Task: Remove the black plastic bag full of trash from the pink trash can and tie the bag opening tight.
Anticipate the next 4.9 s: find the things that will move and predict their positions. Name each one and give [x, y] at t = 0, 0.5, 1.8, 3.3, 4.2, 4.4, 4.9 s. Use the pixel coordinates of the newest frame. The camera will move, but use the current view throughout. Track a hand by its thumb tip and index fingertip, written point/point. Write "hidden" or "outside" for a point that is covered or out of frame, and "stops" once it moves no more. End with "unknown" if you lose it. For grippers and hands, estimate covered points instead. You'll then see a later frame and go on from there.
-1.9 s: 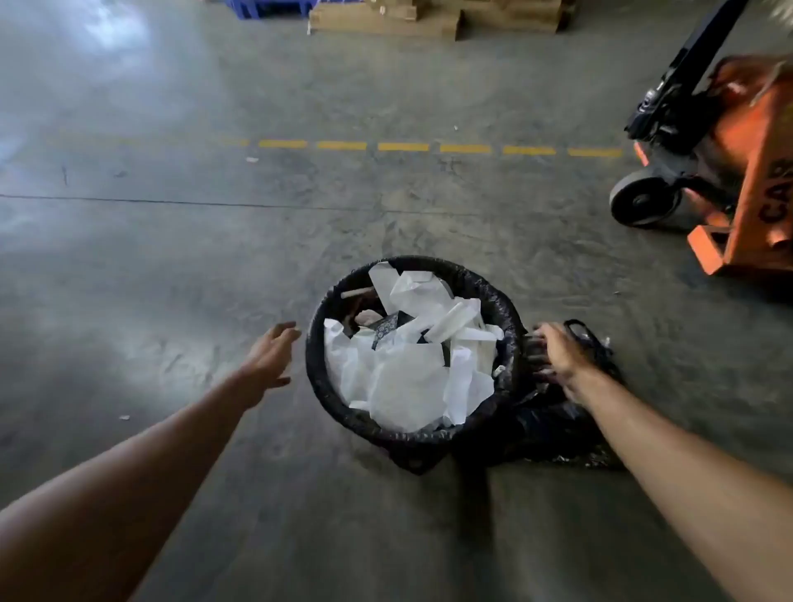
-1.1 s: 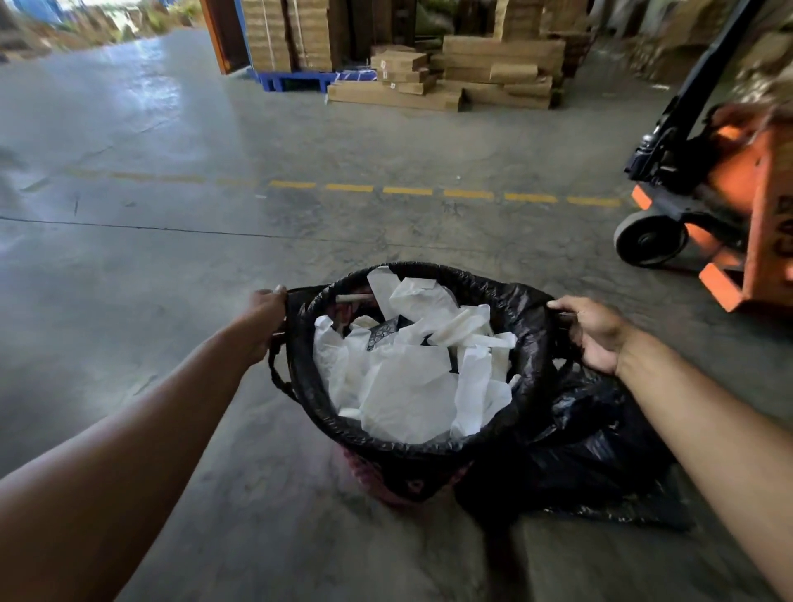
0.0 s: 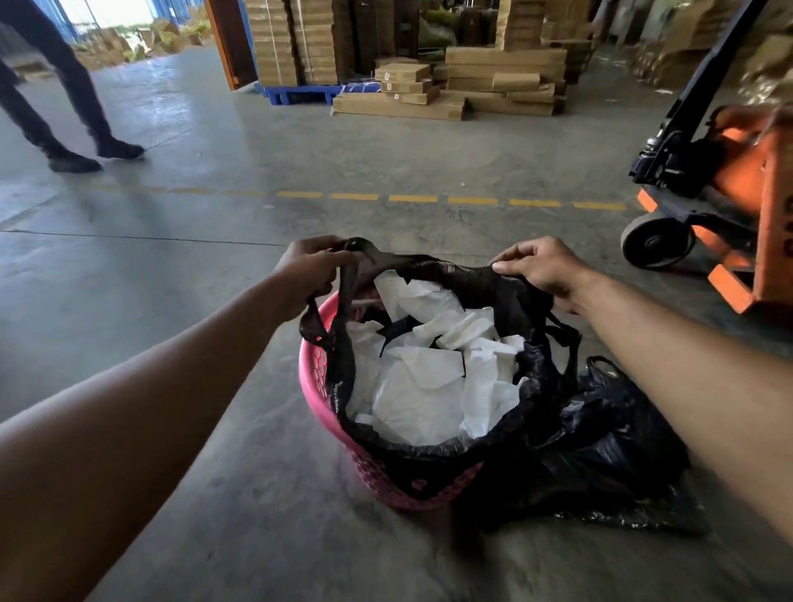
black plastic bag full of trash: [434, 366] [427, 386] [441, 398] [437, 390] [427, 379] [426, 383] [431, 390]
left hand: [359, 261]/[359, 257] [291, 382]/[278, 388] [478, 341]/[467, 340] [437, 320]/[436, 326] [353, 345]/[360, 343] [379, 297]/[382, 321] [447, 308]/[456, 322]
right hand: [494, 274]/[492, 270] [548, 380]/[549, 378] [406, 295]/[414, 289] [452, 285]/[417, 281] [504, 342]/[501, 338] [506, 322]/[502, 318] [437, 279]/[430, 276]

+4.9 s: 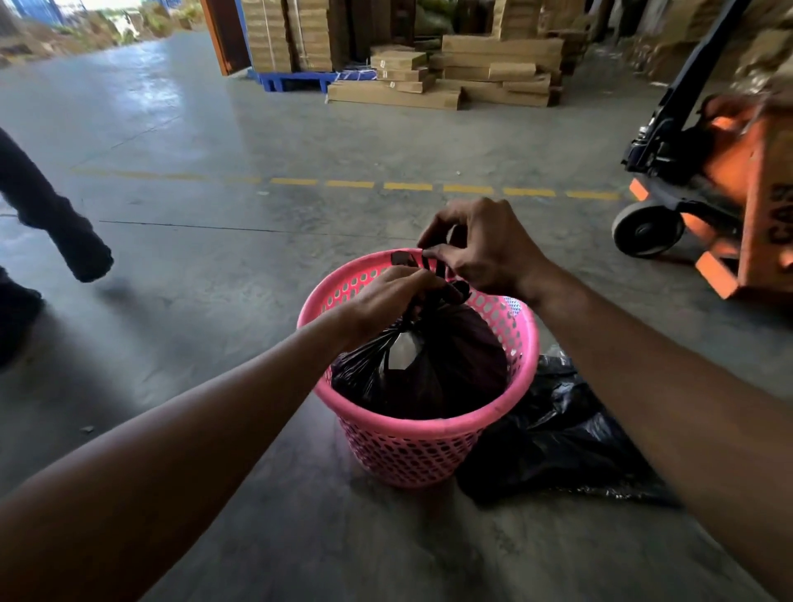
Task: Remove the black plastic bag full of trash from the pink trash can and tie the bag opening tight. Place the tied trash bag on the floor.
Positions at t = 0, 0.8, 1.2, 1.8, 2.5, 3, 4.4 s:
black plastic bag full of trash: [424, 357] [420, 358] [417, 361] [424, 361] [417, 357] [433, 353] [69, 236]
pink perforated trash can: [416, 407] [416, 407] [416, 407] [416, 407] [416, 407] [414, 402] [423, 375]
left hand: [440, 281]/[448, 295] [396, 280]/[405, 288] [406, 269]/[411, 287] [409, 282]/[412, 297] [384, 288]/[393, 285] [410, 325]/[409, 312] outside
right hand: [430, 252]/[423, 248] [445, 324]/[443, 316] [433, 334]/[428, 329] [433, 302]/[411, 270] [455, 311]/[447, 294] [519, 308]/[518, 306] [216, 166]/[236, 139]

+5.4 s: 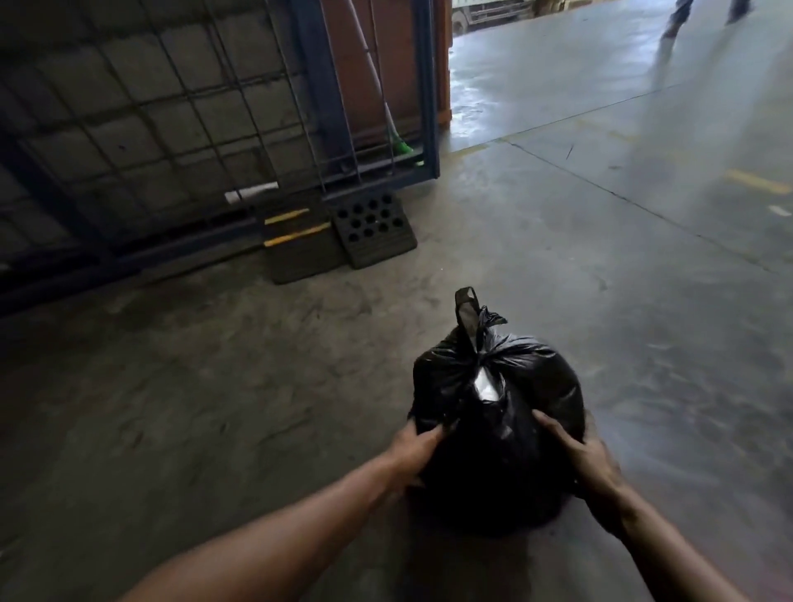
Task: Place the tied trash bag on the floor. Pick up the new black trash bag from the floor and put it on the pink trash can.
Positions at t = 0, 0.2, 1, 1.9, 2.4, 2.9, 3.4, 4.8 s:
black plastic bag full of trash: [496, 428] [438, 354] [371, 255] hidden hidden hidden hidden hidden
left hand: [467, 417]/[451, 417] [410, 351]/[402, 351] [346, 262]/[326, 256] outside outside outside outside outside
right hand: [534, 417]/[551, 402] [468, 351]/[483, 350] [397, 267]/[414, 247] unknown

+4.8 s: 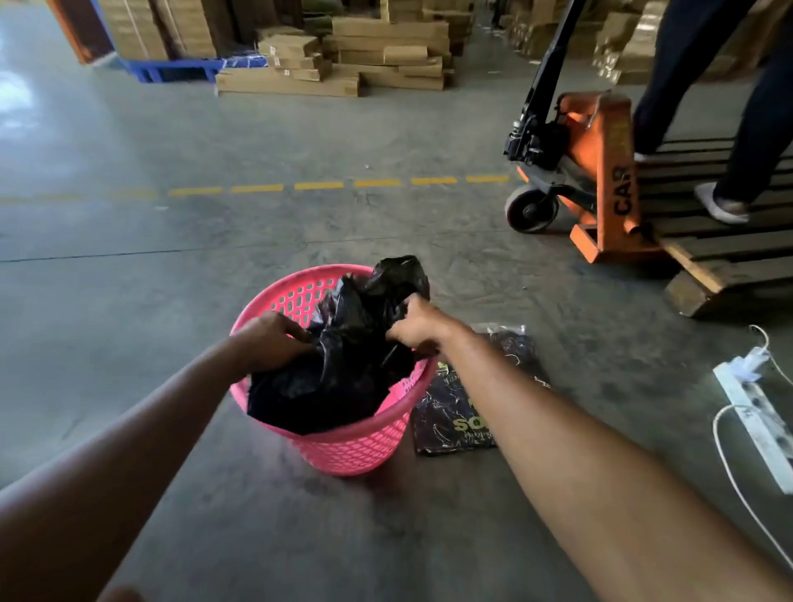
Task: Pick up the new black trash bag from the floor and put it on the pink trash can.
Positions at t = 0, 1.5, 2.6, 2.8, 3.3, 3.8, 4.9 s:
empty black trash bag: [341, 354] [360, 370] [340, 355] [340, 365] [340, 395] [333, 366] [338, 378]
left hand: [314, 348]/[313, 350] [369, 318]/[316, 304] [190, 287]/[175, 249] [182, 350]/[212, 359] [220, 465]/[222, 392] [215, 334]/[222, 336] [252, 276]/[246, 296]
right hand: [387, 339]/[397, 327] [396, 285]/[401, 312] [473, 321]/[467, 302] [470, 339]/[468, 293] [454, 406]/[459, 338] [447, 291]/[441, 298] [381, 266]/[396, 277]

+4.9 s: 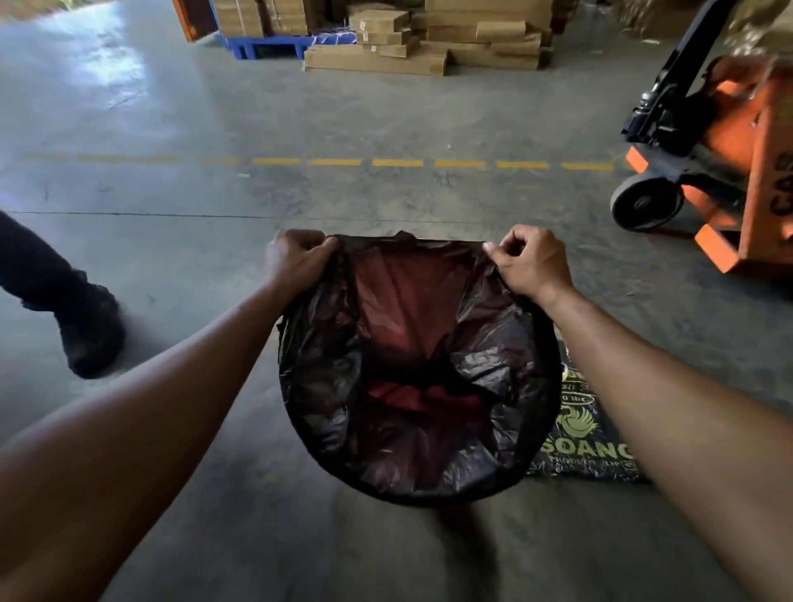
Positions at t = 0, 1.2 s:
pink perforated trash can: [415, 391] [411, 414]
empty black trash bag: [419, 370] [406, 353]
left hand: [336, 240]/[327, 262] [290, 319]/[322, 320]
right hand: [485, 243]/[502, 259] [508, 316]/[495, 312]

